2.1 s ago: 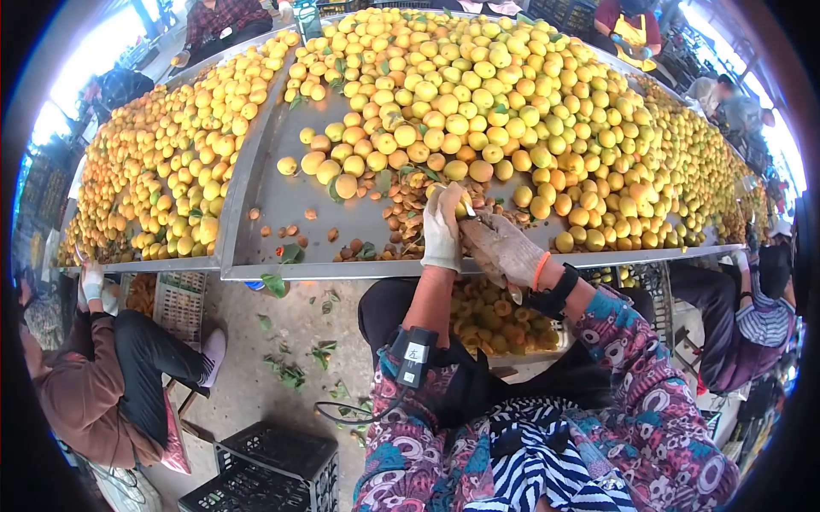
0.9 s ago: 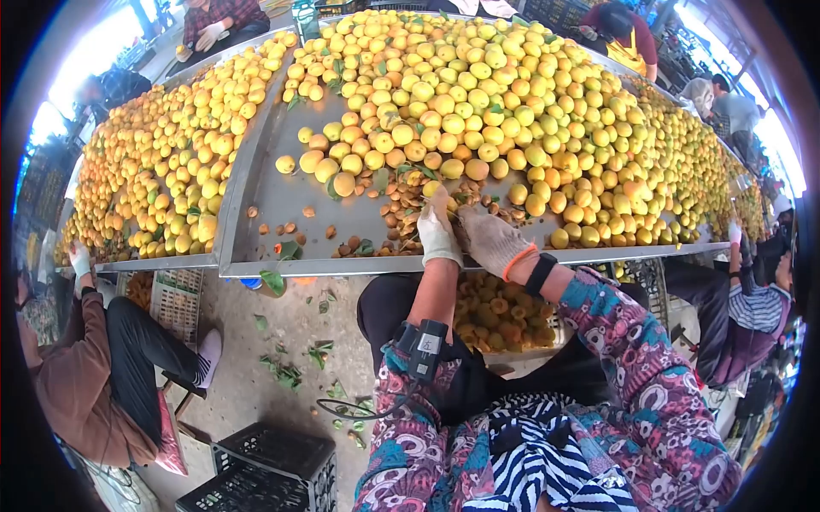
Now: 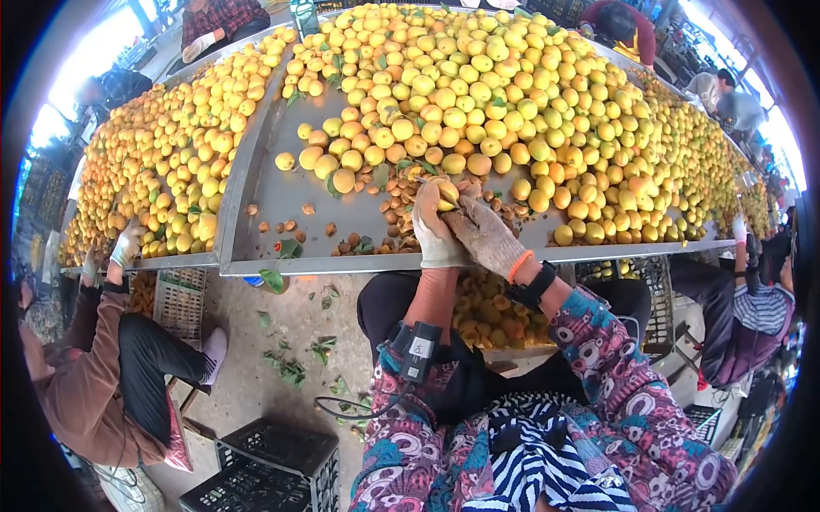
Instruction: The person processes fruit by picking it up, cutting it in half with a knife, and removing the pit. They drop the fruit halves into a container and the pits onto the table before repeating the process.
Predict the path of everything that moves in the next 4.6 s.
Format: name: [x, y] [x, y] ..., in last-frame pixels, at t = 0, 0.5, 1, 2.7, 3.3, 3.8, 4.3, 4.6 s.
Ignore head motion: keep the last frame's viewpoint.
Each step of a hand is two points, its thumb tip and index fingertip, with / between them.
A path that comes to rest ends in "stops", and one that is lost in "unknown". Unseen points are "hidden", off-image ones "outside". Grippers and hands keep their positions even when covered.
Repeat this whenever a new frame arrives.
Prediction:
curved knife with red handle: [459, 205] [460, 206] [471, 168] [512, 153] [551, 163] [546, 187] [515, 196] [523, 198]
yellow apricot: [445, 195] [449, 193] [446, 194] [469, 192] [456, 196] [457, 207] stops
left hand: [445, 192]/[450, 191] [430, 183]/[452, 177] [424, 182]/[440, 166] [469, 193]/[459, 176] [441, 180]/[456, 174] [461, 193]/[470, 185] [466, 197]/[469, 184] [450, 188]/[466, 180]
right hand: [452, 220]/[446, 209] [456, 223]/[463, 194] [444, 190]/[463, 180] [494, 153]/[491, 159] [537, 166]/[533, 171] [537, 189]/[525, 198] [513, 191]/[500, 209] [522, 198]/[510, 223]

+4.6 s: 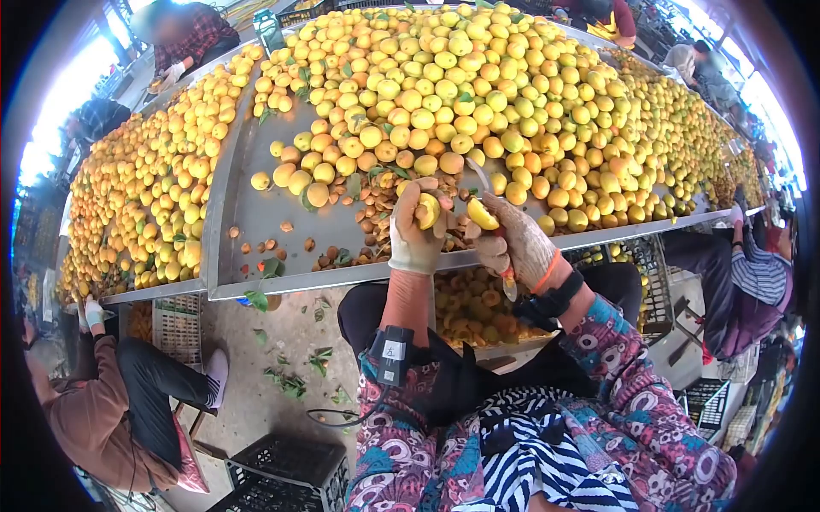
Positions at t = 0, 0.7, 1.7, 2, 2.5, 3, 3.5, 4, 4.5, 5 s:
curved knife with red handle: [491, 196] [497, 127] [431, 115] [422, 119] [473, 112] [422, 148] [427, 164] [418, 160] [422, 157] [431, 184]
greenish-yellow apricot: [405, 188] [405, 188] [405, 188] [405, 188] [405, 188] [405, 188] [411, 189] [402, 182] [392, 180] [383, 195]
left hand: [415, 193]/[432, 183] [418, 189]/[428, 186] [421, 203]/[426, 199] [399, 179]/[415, 182] [431, 188]/[443, 199] [474, 214]/[477, 218] [413, 195]/[420, 198] [380, 191]/[388, 191] [398, 190]/[389, 162] [396, 206]/[387, 171]
right hand: [490, 196]/[479, 224] [481, 133]/[466, 147] [420, 124]/[408, 141] [411, 121]/[403, 137] [454, 122]/[452, 125] [417, 168]/[432, 163] [415, 182]/[428, 187] [405, 186]/[410, 187] [410, 179]/[405, 170] [440, 205]/[443, 194]

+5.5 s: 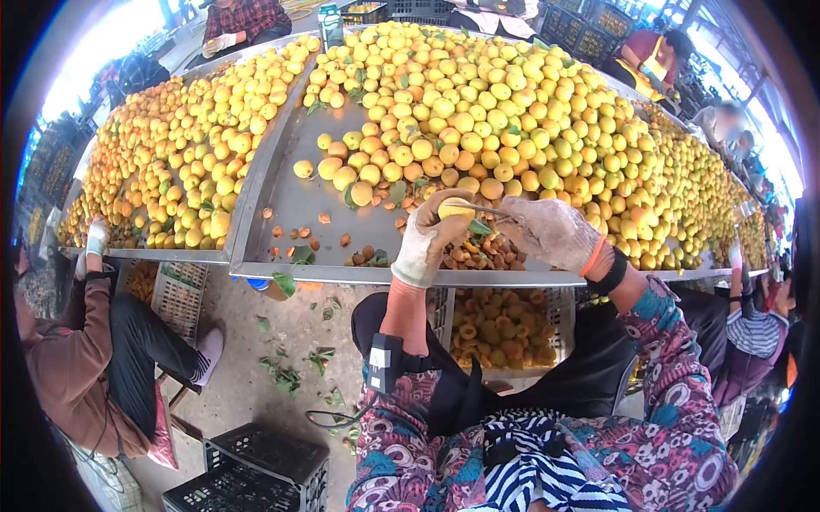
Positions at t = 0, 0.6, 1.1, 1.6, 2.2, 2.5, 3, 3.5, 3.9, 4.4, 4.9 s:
curved knife with red handle: [495, 212] [498, 220] [487, 221] [467, 200] [443, 212] [437, 211] [444, 204] [459, 208] [466, 186] [497, 181] [540, 120]
greenish-yellow apricot: [455, 211] [465, 223] [457, 215] [451, 199] [433, 211] [427, 206] [432, 207] [439, 199] [456, 204] [451, 207] [455, 214]
left hand: [465, 219]/[467, 195] [477, 234]/[474, 211] [464, 223]/[467, 208] [451, 201]/[456, 189] [420, 199]/[432, 202] [416, 197]/[431, 199] [423, 199]/[441, 200] [431, 202]/[425, 187] [454, 205]/[454, 195] [432, 199]/[446, 184] [475, 216]/[458, 198]
right hand: [505, 230]/[505, 214] [518, 242]/[520, 229] [502, 243]/[504, 229] [475, 223]/[482, 213] [445, 231]/[451, 218] [439, 227]/[436, 214] [442, 219]/[436, 218] [448, 219]/[447, 211] [451, 203]/[464, 189] [477, 195]/[479, 196] [507, 130]/[498, 127]

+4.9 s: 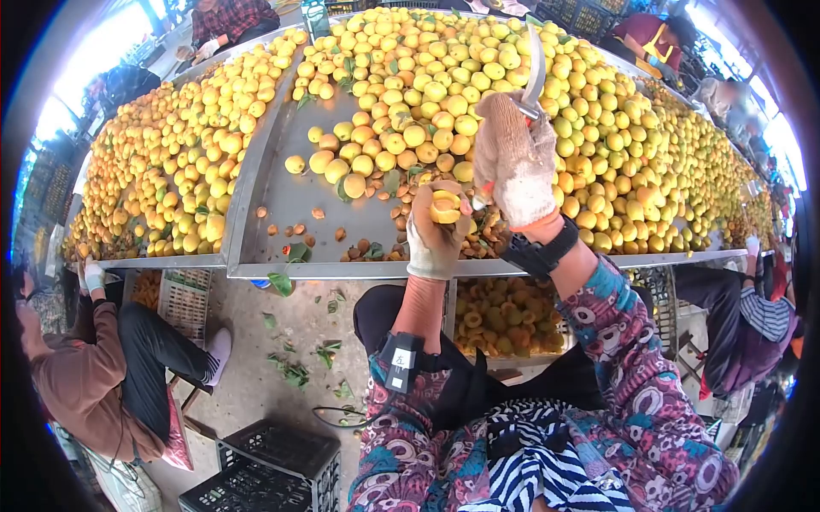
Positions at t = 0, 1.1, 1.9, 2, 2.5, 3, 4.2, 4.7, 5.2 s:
curved knife with red handle: [530, 100] [491, 122] [472, 124] [471, 125] [477, 181] [456, 204] [633, 235] [617, 258] [550, 288]
greenish-yellow apricot: [445, 206] [445, 212] [439, 210] [439, 210] [417, 181] [392, 180] [554, 271] hidden hidden
left hand: [468, 205]/[449, 188] [443, 196]/[446, 194] [430, 179]/[442, 185] [429, 178]/[440, 182] [435, 176]/[426, 169] [407, 168]/[405, 167] [560, 275]/[561, 262] [471, 190]/[464, 181] [473, 187]/[462, 177]
right hand: [494, 113]/[484, 110] [475, 117]/[466, 133] [459, 121]/[453, 132] [457, 122]/[452, 135] [472, 193]/[482, 193] [460, 232]/[474, 215] [627, 256]/[620, 255] [622, 267]/[607, 264] [552, 304]/[541, 306]

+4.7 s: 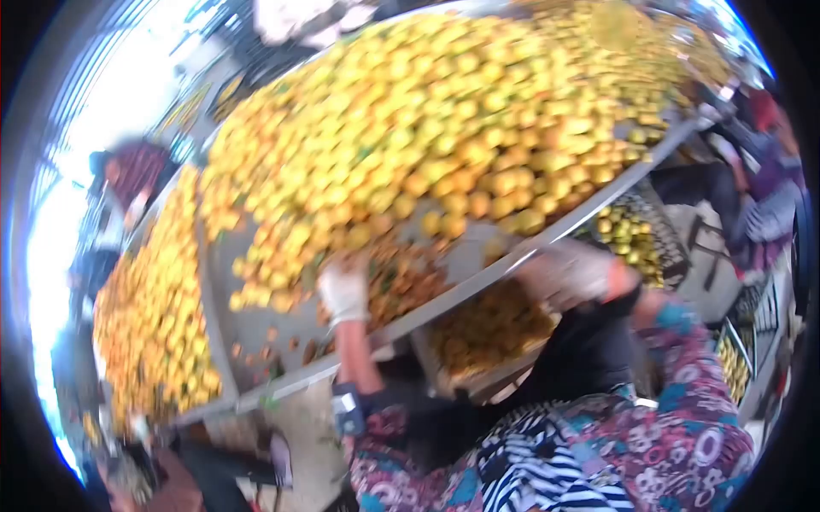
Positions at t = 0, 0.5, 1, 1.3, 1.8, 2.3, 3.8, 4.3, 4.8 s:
curved knife with red handle: [523, 260] [475, 315] [498, 252] [450, 238] [417, 255] [424, 262] [397, 297] [393, 311] [385, 278]
golden yellow apricot: hidden hidden [406, 264] [385, 262] [378, 255] [368, 272] [362, 306] [363, 307] [370, 302]
left hand: [358, 261]/[352, 253] [370, 246]/[358, 242] [397, 269]/[402, 246] [359, 262]/[387, 245] [345, 252]/[379, 235] [338, 265]/[377, 249] [324, 280]/[347, 284] [318, 293]/[350, 291] [370, 270]/[371, 245]
right hand: [533, 267]/[512, 274] [480, 333]/[477, 333] [500, 279]/[493, 275] [457, 256]/[458, 254] [431, 274]/[427, 263] [436, 280]/[433, 268] [412, 316]/[419, 301] [403, 331]/[409, 314] [402, 300]/[398, 289]

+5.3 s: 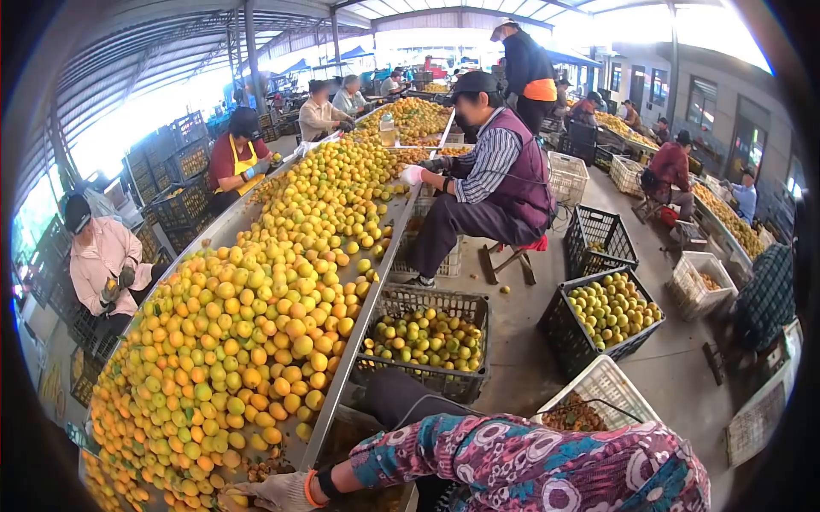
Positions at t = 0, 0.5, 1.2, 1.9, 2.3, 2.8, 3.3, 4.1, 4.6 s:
curved knife with red handle: [237, 481] [238, 472] [240, 499] [243, 501] [238, 507] [229, 506] [224, 468] [228, 441] [194, 442]
golden yellow apricot: [236, 499] [235, 482] [236, 499] [231, 508] [227, 509] [219, 510] [237, 494] [240, 492] [252, 493]
left hand: [236, 444]/[239, 430] [238, 483]/[226, 473] [229, 492]/[236, 490] outside/[226, 497] outside/[224, 496] outside/[215, 494] [237, 498]/[226, 484] [223, 494]/[230, 478] [251, 482]/[239, 485]
right hand: [251, 490]/[246, 496] [249, 486]/[243, 477] [247, 509]/[245, 504] [257, 509]/[241, 493] outside/[244, 511] outside [233, 494]/[232, 474] [231, 459]/[231, 458] [191, 460]/[187, 453]

